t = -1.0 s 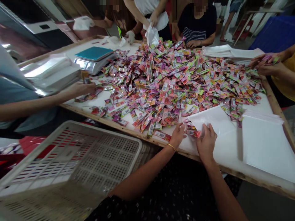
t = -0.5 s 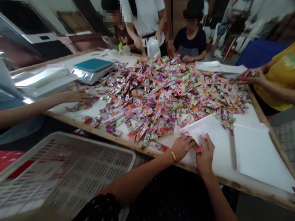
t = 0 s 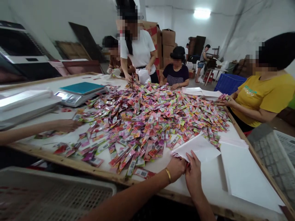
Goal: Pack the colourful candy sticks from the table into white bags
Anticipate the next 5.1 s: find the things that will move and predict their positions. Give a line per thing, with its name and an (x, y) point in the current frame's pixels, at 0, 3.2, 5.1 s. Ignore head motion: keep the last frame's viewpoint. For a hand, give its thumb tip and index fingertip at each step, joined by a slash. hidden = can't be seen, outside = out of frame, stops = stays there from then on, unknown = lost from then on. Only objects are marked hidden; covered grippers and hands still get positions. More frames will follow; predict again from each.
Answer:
white bag: (197, 150) (188, 151) (183, 157)
left hand: (185, 164)/(185, 165) (197, 142)/(198, 143) (188, 164)/(188, 164)
right hand: (190, 167)/(186, 154) (209, 136)/(208, 141) (202, 139)/(201, 145)

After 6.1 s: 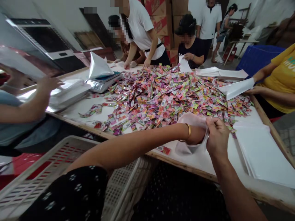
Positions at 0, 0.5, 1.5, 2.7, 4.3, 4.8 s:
white bag: (190, 136) (217, 135) (209, 150) (221, 165) (196, 143) hidden
left hand: (197, 139)/(197, 142) (200, 142)/(200, 146) (220, 194)/(219, 192) (153, 175)/(154, 178) (182, 161)/(185, 156) (140, 75)/(143, 78)
right hand: (211, 118)/(209, 124) (180, 122)/(182, 124) (221, 186)/(216, 189) (251, 201)/(251, 206) unknown

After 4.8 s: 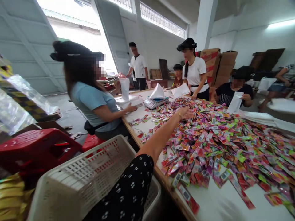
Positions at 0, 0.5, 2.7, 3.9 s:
left hand: (192, 108)/(194, 111) (202, 170)/(201, 162) unknown

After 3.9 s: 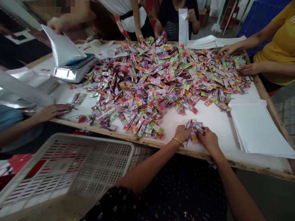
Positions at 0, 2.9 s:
bunch of colourful candy sticks: (195, 130) (169, 96)
white bag: (258, 128) (212, 133)
left hand: (192, 129)/(190, 133) (167, 93)/(167, 94)

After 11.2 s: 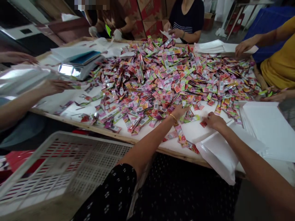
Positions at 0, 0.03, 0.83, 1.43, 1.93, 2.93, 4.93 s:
bunch of colourful candy sticks: hidden hidden (183, 122) (175, 132) (174, 129) (166, 125) (173, 137)
right hand: (204, 118)/(209, 117) (203, 119)/(208, 117) (195, 119)/(193, 116) (184, 144)/(192, 142) (184, 131)/(186, 134) (176, 125)/(178, 122) (174, 137)/(178, 135)

